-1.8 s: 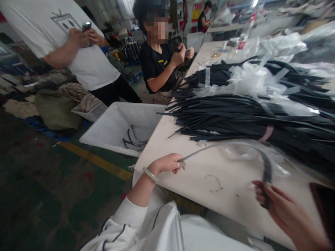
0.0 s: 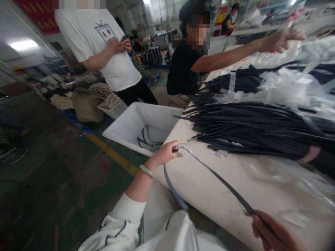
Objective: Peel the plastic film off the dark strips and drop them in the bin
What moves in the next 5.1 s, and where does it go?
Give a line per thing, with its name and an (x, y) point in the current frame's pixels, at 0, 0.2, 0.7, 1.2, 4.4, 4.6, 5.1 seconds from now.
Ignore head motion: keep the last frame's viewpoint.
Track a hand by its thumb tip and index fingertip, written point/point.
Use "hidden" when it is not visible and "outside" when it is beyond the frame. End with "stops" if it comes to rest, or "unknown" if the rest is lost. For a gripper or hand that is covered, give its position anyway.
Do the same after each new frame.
dark strip in clear film: (181, 146) (158, 139) (151, 138) hidden hidden hidden hidden
left hand: (184, 155)/(183, 146) (156, 140)/(157, 137) (152, 131)/(151, 128) (196, 149)/(195, 152) (164, 130)/(164, 130) (175, 146)/(177, 143) (226, 192)/(234, 193)
right hand: (254, 219)/(248, 222) (240, 200)/(232, 195) (246, 203)/(241, 200) (266, 207)/(257, 204) (246, 205)/(245, 189) (256, 209)/(252, 194) (315, 227)/(296, 216)

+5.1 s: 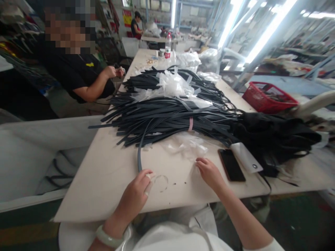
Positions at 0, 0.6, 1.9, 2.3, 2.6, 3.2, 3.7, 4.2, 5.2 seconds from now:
dark strip: (148, 125) (148, 125) (146, 131) (153, 128) (159, 133) (163, 134) (173, 144) (165, 153) (201, 186)
clear plastic film sleeve: (195, 162) (160, 188) (101, 205) (97, 212) (113, 209) (127, 215) (115, 223) (123, 214) (139, 209)
left hand: (149, 183)/(156, 178) (156, 173)/(158, 179) (108, 199)/(107, 206) (102, 210)/(106, 212) (119, 206)/(121, 207) (136, 208)/(131, 214) (125, 220)/(116, 228) (132, 210)/(127, 216) (147, 211)/(147, 210)
right hand: (200, 166)/(194, 166) (168, 191)/(161, 191) (134, 165)/(143, 167) (133, 172)/(141, 177) (132, 188)/(140, 194) (152, 169)/(142, 174) (159, 173)/(151, 181) (133, 209)/(126, 209) (157, 198)/(150, 197)

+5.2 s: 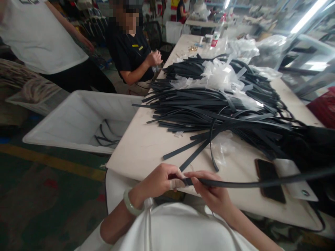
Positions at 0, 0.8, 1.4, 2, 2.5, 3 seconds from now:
dark strip: (246, 185) (191, 176) (173, 179) (186, 110) (167, 128) (165, 127)
clear plastic film sleeve: (177, 181) (187, 179) (184, 179) (186, 110) (167, 128) (165, 127)
left hand: (186, 185)/(182, 185) (201, 181)/(193, 182) (201, 186)/(194, 185) (165, 143)/(166, 149) (172, 142)/(174, 147) (170, 148)/(172, 153)
right hand: (197, 179)/(190, 176) (205, 176)/(197, 171) (198, 183)/(202, 190) (219, 155)/(218, 158) (175, 172)/(174, 174) (186, 164)/(182, 169)

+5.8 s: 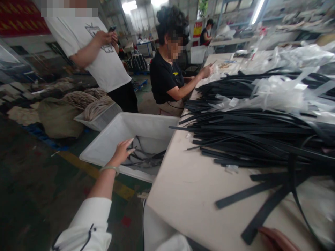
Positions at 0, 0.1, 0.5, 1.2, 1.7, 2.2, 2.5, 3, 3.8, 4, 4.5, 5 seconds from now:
dark strip: (285, 190) (285, 190) (307, 185) outside outside outside outside outside outside outside outside outside
clear plastic film sleeve: hidden hidden hidden (244, 187) (242, 233) (252, 218) (237, 227) (240, 230) (247, 244) (248, 245) (254, 247) (231, 245)
left hand: (135, 149)/(134, 140) (138, 154)/(137, 145) (197, 180)/(200, 173) (243, 206)/(236, 204) outside outside/(198, 232) (249, 205)/(243, 207) (244, 203)/(242, 211) outside/(250, 245) outside/(251, 247) (254, 244)/(257, 250) (236, 242)/outside

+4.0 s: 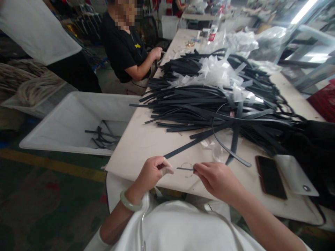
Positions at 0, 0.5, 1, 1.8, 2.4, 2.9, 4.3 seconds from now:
dark strip: (231, 155) (223, 160) (219, 169) (213, 176) (196, 171) (178, 176) (181, 104)
clear plastic film sleeve: (166, 169) (173, 171) (162, 175) (142, 171) (128, 163) (134, 164) (182, 104)
left hand: (176, 169)/(170, 171) (174, 170)/(174, 173) (166, 173)/(166, 178) (179, 178)/(177, 179) (174, 174)/(172, 175) (179, 178)/(176, 179) (152, 148)/(157, 155)
right hand: (197, 172)/(197, 176) (189, 174)/(188, 175) (190, 180)/(194, 183) (195, 178)/(199, 183) (198, 175)/(203, 181) (200, 178)/(204, 184) unknown

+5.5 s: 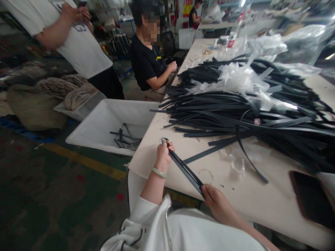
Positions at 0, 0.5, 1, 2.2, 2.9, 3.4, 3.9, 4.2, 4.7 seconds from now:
dark strip: (165, 141) (137, 131) (128, 134) hidden hidden hidden hidden hidden hidden
dark strip: (219, 147) (219, 147) (219, 147) (231, 143) (248, 166) (225, 157) (231, 161) (244, 161) (252, 156)
clear plastic film sleeve: (165, 141) (137, 131) (128, 134) hidden hidden hidden hidden hidden hidden
clear plastic film sleeve: hidden hidden hidden hidden (229, 162) (179, 157) (197, 167) (216, 176) (207, 174)
left hand: (168, 134)/(168, 142) (136, 133)/(138, 130) (118, 119)/(117, 115) (202, 162)/(201, 159) (222, 165)/(225, 162) (155, 166)/(158, 167) unknown
right hand: (201, 186)/(205, 199) (207, 171)/(204, 173) (212, 177)/(209, 177) (233, 174)/(229, 171) (254, 186)/(244, 188) (231, 175)/(226, 180) (201, 179)/(194, 176) (209, 176)/(212, 180) (245, 169)/(226, 166)

